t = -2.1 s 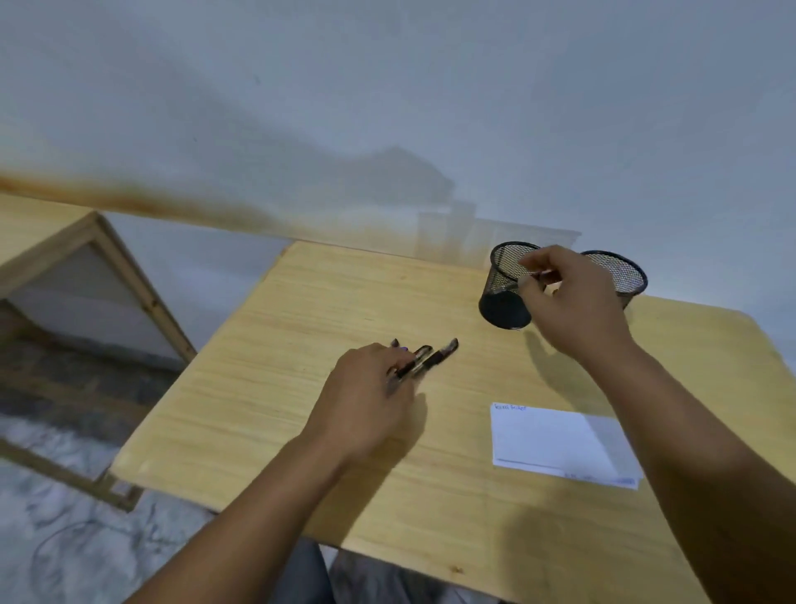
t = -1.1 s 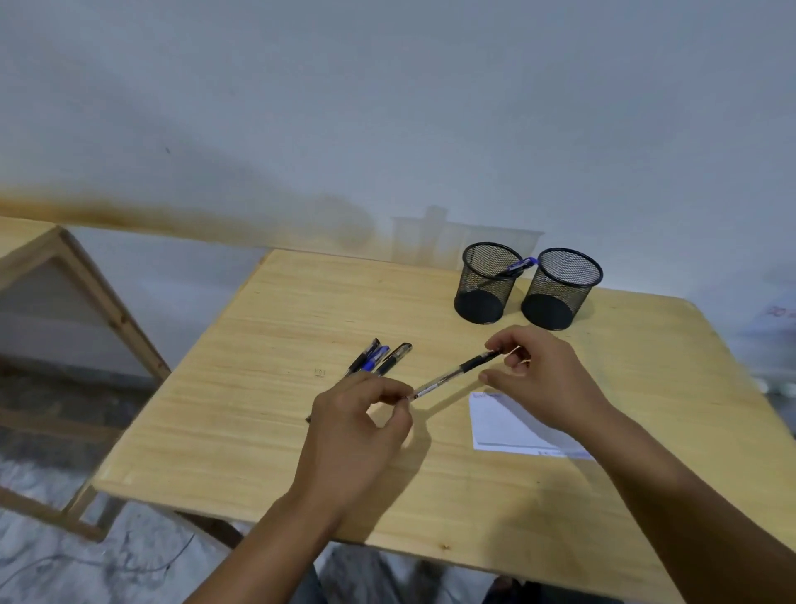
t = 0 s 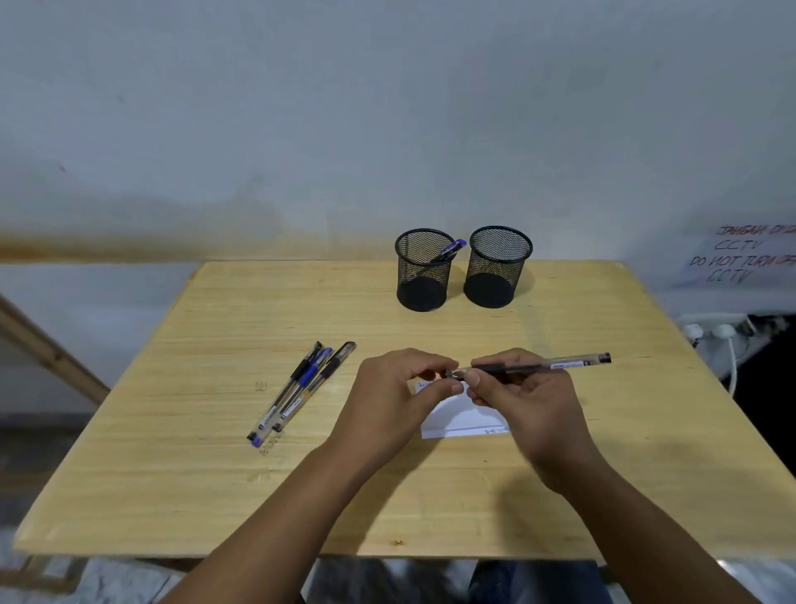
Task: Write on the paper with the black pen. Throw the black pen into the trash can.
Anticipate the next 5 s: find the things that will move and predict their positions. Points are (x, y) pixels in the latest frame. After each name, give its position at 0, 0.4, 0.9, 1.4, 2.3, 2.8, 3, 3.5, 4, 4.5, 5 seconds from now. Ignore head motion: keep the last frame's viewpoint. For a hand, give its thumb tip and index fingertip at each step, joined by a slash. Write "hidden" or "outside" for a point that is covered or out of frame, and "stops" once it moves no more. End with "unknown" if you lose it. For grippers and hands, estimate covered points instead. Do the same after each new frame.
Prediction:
black pen: (535, 366) (565, 382) (535, 367) (514, 359) (503, 363) (506, 362) (505, 361) (536, 357) (564, 369) (598, 393) (598, 422)
black pen cap: (449, 375) (426, 388) (389, 374) (387, 365) (387, 365) (387, 365) (387, 365) (387, 365) (391, 363) (454, 383) (495, 417)
left hand: (457, 381)/(460, 366) (411, 392)/(423, 397) (375, 380)/(376, 401) (427, 422)/(423, 396) (427, 423)/(421, 401) (427, 423)/(421, 402) (428, 422)/(420, 398) (428, 421)/(424, 397) (395, 373)/(402, 369) (444, 386)/(455, 373) (487, 426)/(494, 409)
right hand: (470, 375)/(470, 367) (493, 389)/(491, 384) (478, 373)/(481, 365) (468, 367)/(472, 371) (459, 373)/(465, 376) (462, 372)/(469, 373) (462, 373)/(470, 372) (487, 360)/(492, 357) (517, 359)/(507, 360) (535, 393)/(538, 380) (538, 422)/(546, 415)

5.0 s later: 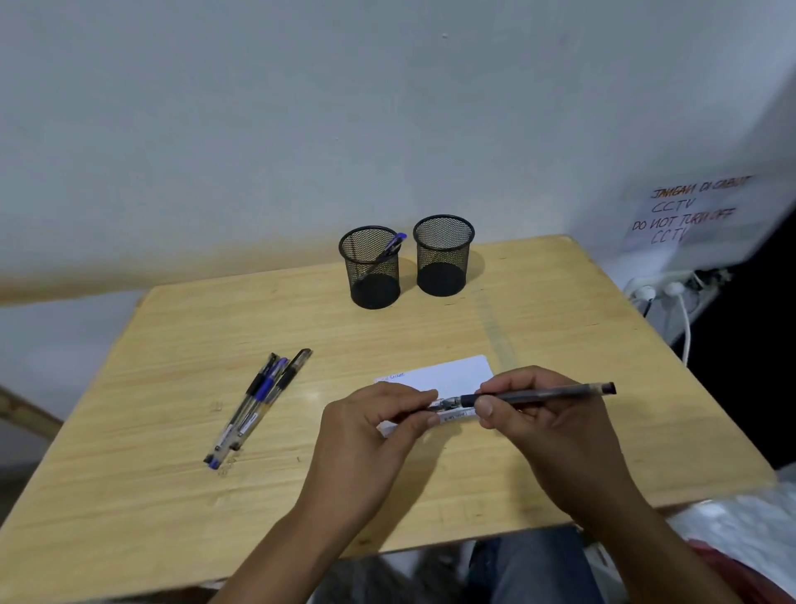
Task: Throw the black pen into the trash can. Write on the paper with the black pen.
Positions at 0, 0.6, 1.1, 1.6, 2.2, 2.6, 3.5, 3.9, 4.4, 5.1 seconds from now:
black pen: (525, 396) (527, 408) (762, 445) outside hidden hidden hidden hidden hidden hidden
black pen: (271, 399) (271, 399) (271, 399) (271, 399) (271, 399) (271, 399) (271, 399) (269, 388) (353, 351) (381, 385)
left hand: (432, 415)/(437, 397) (447, 421)/(458, 407) (637, 441)/(633, 404) (718, 486)/(695, 425) (715, 484)/(696, 424) (657, 436)/(642, 399) (238, 430)/(250, 409) (243, 423)/(249, 415) (349, 405)/(350, 399) (358, 350)/(367, 347)
right hand: (478, 404)/(482, 396) (474, 415)/(481, 404) (745, 440)/(730, 429) outside outside outside (308, 358)/(301, 332) (301, 361)/(301, 355) (364, 337)/(358, 322) (385, 371)/(381, 388)

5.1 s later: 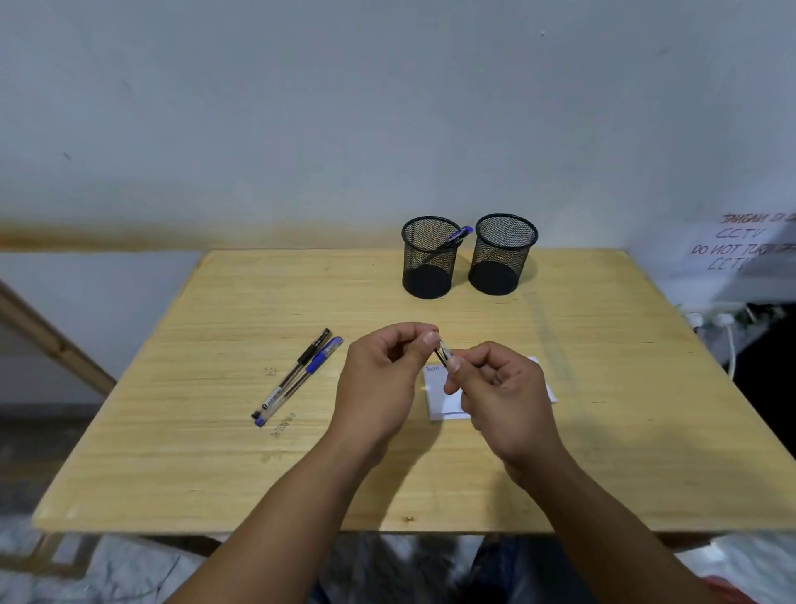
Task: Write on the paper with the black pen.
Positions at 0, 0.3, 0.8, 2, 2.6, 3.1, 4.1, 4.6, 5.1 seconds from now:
black pen: (453, 370) (480, 425) (507, 421) (510, 341) (510, 346) (509, 348) (512, 347) (515, 346) (525, 346)
black pen cap: (440, 350) (421, 340) hidden (376, 358) stops
left hand: (430, 334)/(438, 332) (411, 315)/(417, 312) (387, 337)/(392, 344) (442, 401)/(429, 364) stops
right hand: (452, 358)/(450, 374) (468, 382)/(455, 346) (507, 383)/(492, 367) (469, 349)/(473, 352) (465, 356)/(469, 357) (466, 358)/(471, 360) (468, 356)/(474, 359) (471, 355)/(477, 357) (478, 353)/(486, 355)

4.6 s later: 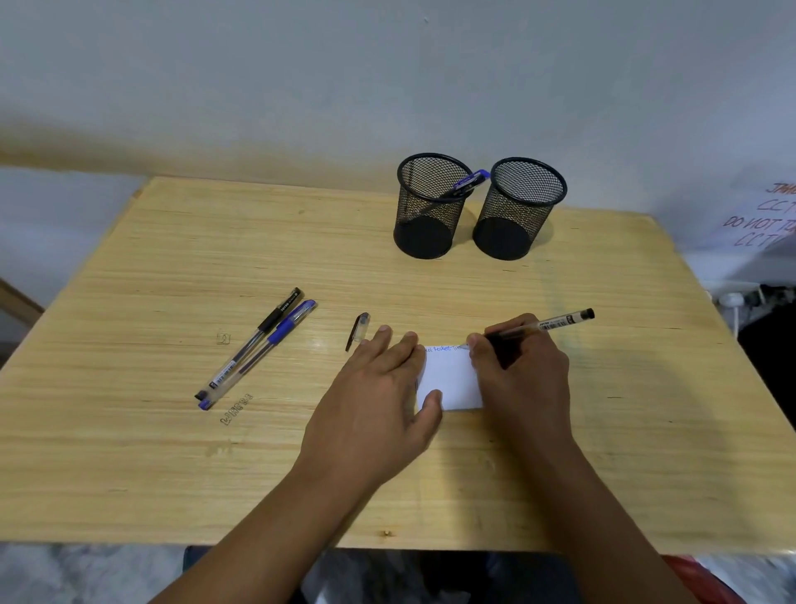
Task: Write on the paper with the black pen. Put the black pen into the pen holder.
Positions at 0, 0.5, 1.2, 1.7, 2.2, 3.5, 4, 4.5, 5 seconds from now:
black pen: (530, 329) (542, 331) (564, 327) (585, 357) (606, 401) (544, 374) (522, 171) (485, 184) (455, 194)
black pen cap: (357, 331) (357, 331) (357, 331) (362, 335) (367, 338) (458, 396) hidden hidden hidden
left hand: (436, 392)/(421, 344) (437, 390)/(421, 341) (438, 389)/(423, 338) (388, 338)/(398, 311) (353, 329)/(369, 326) (461, 396)/(480, 388) (433, 244)/(375, 205) (430, 235)/(417, 214) (358, 287)/(363, 262)
right hand: (473, 334)/(480, 337) (482, 333)/(492, 336) (507, 323)/(510, 331) (521, 352)/(526, 357) (541, 396)/(554, 405) (477, 390)/(482, 389) (551, 209)/(545, 196) (462, 164)/(469, 154) (447, 228)/(444, 210)

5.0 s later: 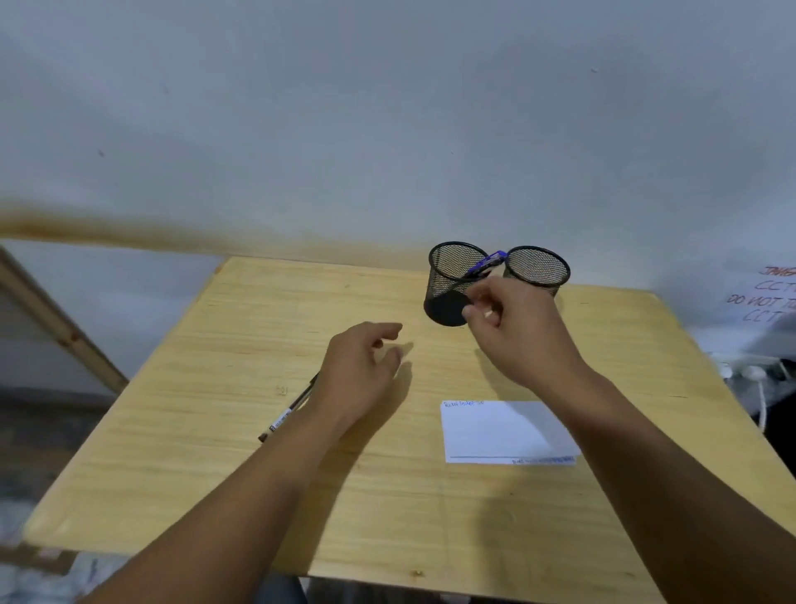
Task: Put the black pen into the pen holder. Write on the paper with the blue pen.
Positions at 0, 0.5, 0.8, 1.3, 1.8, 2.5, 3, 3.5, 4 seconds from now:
blue pen: (318, 400) (318, 400) (332, 408) (487, 427) (487, 435) (534, 478) (567, 444) (567, 388) (553, 389)
blue pen cap: hidden hidden hidden hidden (474, 420) (408, 379) (398, 383) (389, 388) (389, 388)
left hand: (396, 350)/(400, 329) (294, 433)/(298, 428) (307, 447)/(313, 438) (465, 461)/(459, 440) (471, 403)/(473, 407) (409, 378)/(416, 374) (438, 412)/(437, 394) (464, 431)/(455, 390) (472, 438)/(455, 389)
right hand: (469, 305)/(467, 290) (355, 384)/(351, 348) (357, 377)/(364, 368) (475, 376)/(465, 369) (481, 416)/(482, 444) (521, 439)/(521, 419) (516, 427)/(523, 402) (513, 391)/(510, 385) (500, 394)/(505, 397)

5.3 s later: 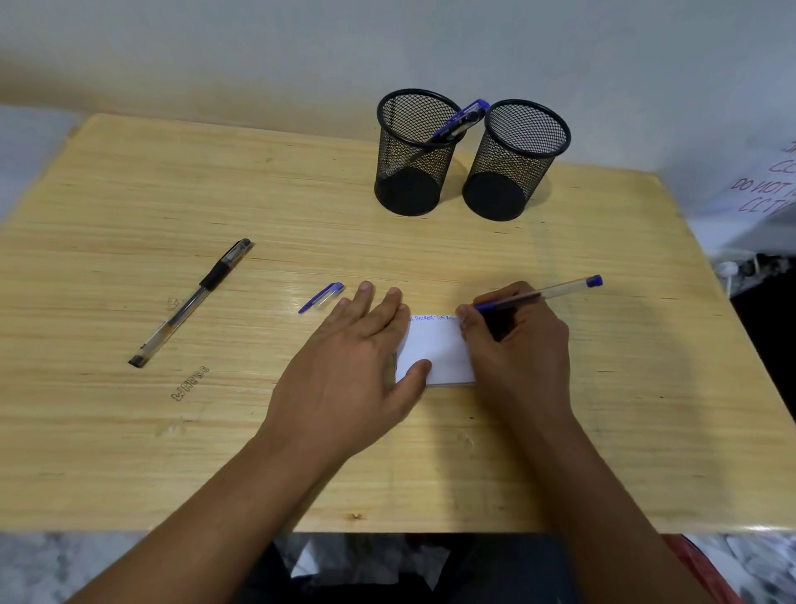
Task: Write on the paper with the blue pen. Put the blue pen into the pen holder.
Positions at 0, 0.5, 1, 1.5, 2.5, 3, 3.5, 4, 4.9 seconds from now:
blue pen: (531, 296) (532, 297) (534, 297) (536, 297) (599, 319) (606, 375) (615, 370) (604, 357) (600, 309)
blue pen cap: (322, 298) (322, 298) (322, 298) (322, 298) (322, 298) (331, 290) (407, 289) (424, 303) (487, 314)
left hand: (423, 359)/(405, 303) (424, 359)/(406, 303) (424, 360)/(405, 301) (424, 360)/(405, 301) (422, 357)/(410, 300) (334, 296)/(345, 314) (381, 274)/(387, 271) (404, 301)/(411, 298) (473, 312)/(474, 325)
right hand: (459, 305)/(472, 304) (463, 304)/(475, 302) (465, 307)/(478, 306) (468, 305)/(479, 304) (537, 305)/(532, 300) (535, 361)/(535, 358) (508, 358)/(530, 353) (497, 341)/(522, 325) (531, 310)/(528, 303)

